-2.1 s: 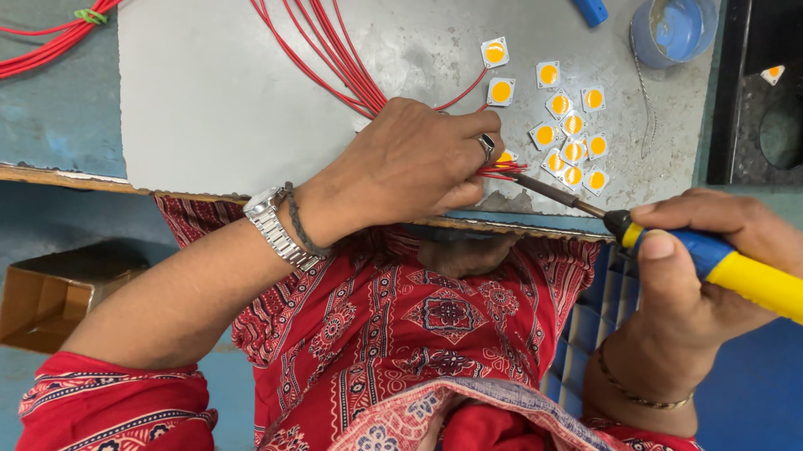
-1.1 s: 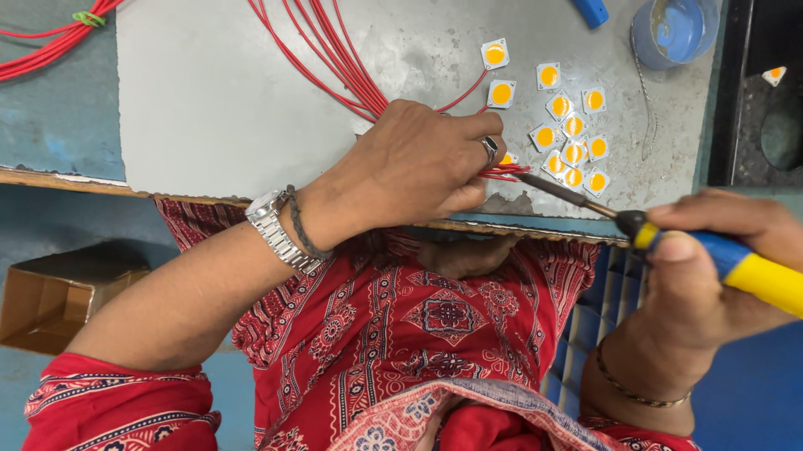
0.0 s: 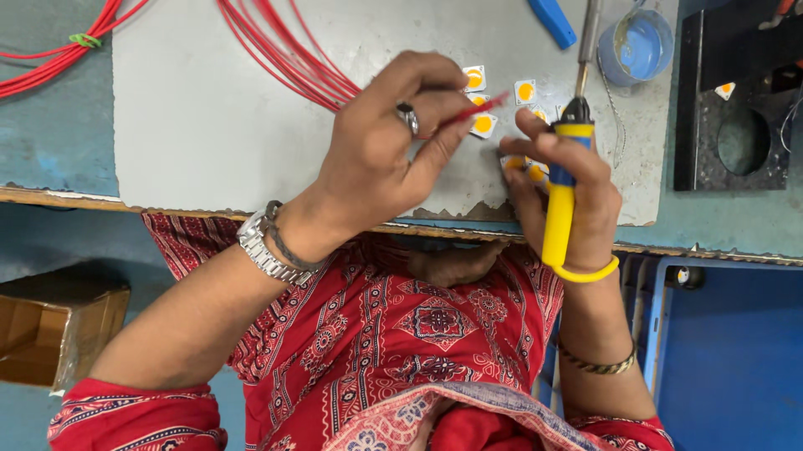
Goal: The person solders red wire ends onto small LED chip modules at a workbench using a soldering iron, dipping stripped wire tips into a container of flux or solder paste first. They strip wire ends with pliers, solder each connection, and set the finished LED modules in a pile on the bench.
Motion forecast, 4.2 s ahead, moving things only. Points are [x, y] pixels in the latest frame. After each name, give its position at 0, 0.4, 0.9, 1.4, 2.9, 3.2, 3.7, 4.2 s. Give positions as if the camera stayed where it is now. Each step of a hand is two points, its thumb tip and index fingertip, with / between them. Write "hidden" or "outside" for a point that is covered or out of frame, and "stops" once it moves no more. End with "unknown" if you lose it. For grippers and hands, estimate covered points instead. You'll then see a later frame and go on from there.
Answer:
blue and yellow soldering iron: [571, 144] [611, 169] [582, 180] [568, 184] [800, 274] outside [691, 265] [669, 264]
bunch of loose red wires: [341, 95] [364, 119] [363, 119] [369, 125] stops
white LED chip with yellow centre: hidden [541, 177] [500, 195] stops
left hand: [465, 125]/[463, 104] [474, 184]/[485, 160] [461, 195]/[471, 174] [459, 210]/[464, 188] [463, 212]/[466, 190] [462, 211]/[462, 190] [463, 206]/[470, 183] [464, 208]/[474, 179]
right hand: [509, 168]/[548, 141] [512, 195]/[593, 165] [511, 205]/[567, 175] [495, 202]/[553, 177] outside outside [684, 254]/[693, 249] [640, 246]/[649, 239]

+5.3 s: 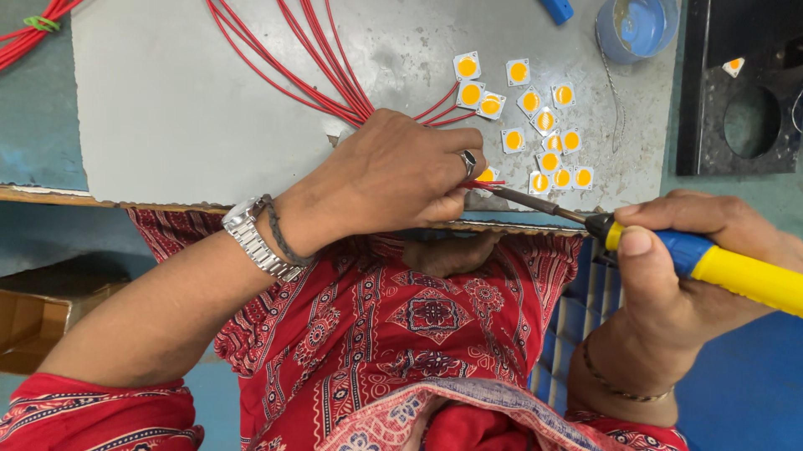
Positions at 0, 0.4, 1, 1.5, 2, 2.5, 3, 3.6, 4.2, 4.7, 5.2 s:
blue and yellow soldering iron: [665, 247] [675, 252] [696, 248] [705, 305] [600, 300] [595, 301] [721, 318] [682, 253] [680, 243] [732, 232] [603, 139]
bunch of loose red wires: [359, 111] [361, 112] [363, 111] [357, 110] [357, 112] [357, 113] [355, 109] [364, 111] [365, 111] [365, 110] [324, 93]
white LED chip with yellow centre: [491, 105] [491, 105] [491, 105] [491, 105] [491, 105] [491, 105] [491, 105] [491, 105] [491, 105] [491, 105] [471, 58]
white LED chip with yellow centre: [486, 177] [486, 177] [486, 177] [486, 177] [486, 177] [486, 177] [486, 177] [486, 177] [486, 177] [486, 177] [485, 62]
left hand: [459, 195]/[443, 178] [462, 195]/[442, 179] [462, 191]/[437, 178] [459, 198]/[446, 178] [456, 193]/[451, 175] [457, 195]/[450, 179] [457, 194]/[454, 173] [462, 194]/[441, 176] [465, 194]/[437, 181] [463, 193]/[443, 177] [455, 105]/[450, 89]
right hand: [630, 221]/[640, 217] [635, 229]/[647, 221] [659, 223]/[668, 220] [719, 312]/[737, 296] [572, 304]/[602, 294] [567, 297]/[597, 288] [734, 327]/[741, 294] [658, 237]/[669, 227] [643, 225]/[648, 223] [718, 224]/[725, 208] [565, 156]/[578, 141]

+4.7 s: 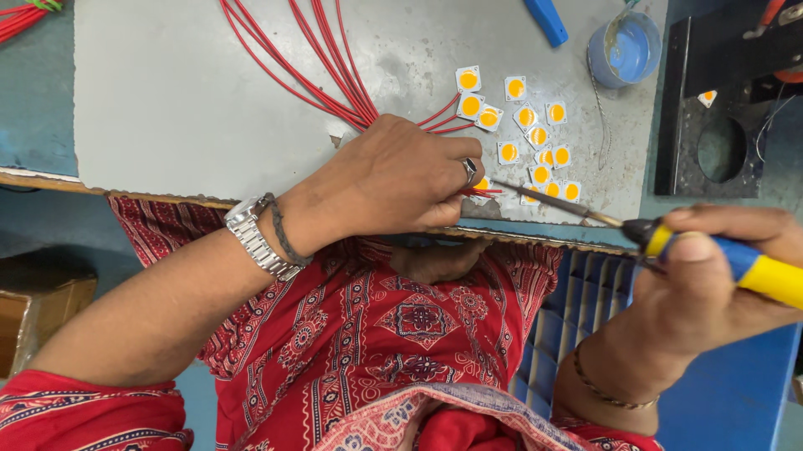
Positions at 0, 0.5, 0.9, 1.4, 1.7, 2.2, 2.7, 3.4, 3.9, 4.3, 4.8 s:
blue and yellow soldering iron: [703, 248] [589, 156] [555, 151] [551, 166] [548, 166] [681, 241] [741, 263] [752, 273] [694, 261] [709, 271] [683, 269]
bunch of loose red wires: [364, 115] [327, 96] [354, 111] [351, 111] [350, 112] [350, 111] [351, 113] [355, 103] [362, 98] [358, 102] [363, 105]
white LED chip with yellow centre: [489, 118] [471, 72] stops
white LED chip with yellow centre: [481, 185] [485, 77] [479, 89] stops
white LED chip with yellow centre: [508, 153] [508, 153] [491, 170] [482, 176] stops
left hand: [455, 201]/[437, 184] [453, 116]/[450, 100] [456, 171]/[472, 143] [448, 183]/[457, 165] [443, 190]/[441, 171] [446, 196]/[461, 170] [446, 196]/[458, 170] [444, 186]/[450, 167] [448, 184]/[462, 166] [437, 192]/[440, 173] [447, 192]/[467, 173]
right hand: [691, 240]/[696, 226] [554, 170]/[566, 157] [488, 179]/[538, 148] [483, 188]/[534, 163] [478, 187]/[531, 164] [650, 264]/[691, 232] [779, 276]/[762, 257] [794, 291]/[764, 268] [707, 255]/[711, 247] [727, 271]/[724, 261] [693, 262]/[686, 257]

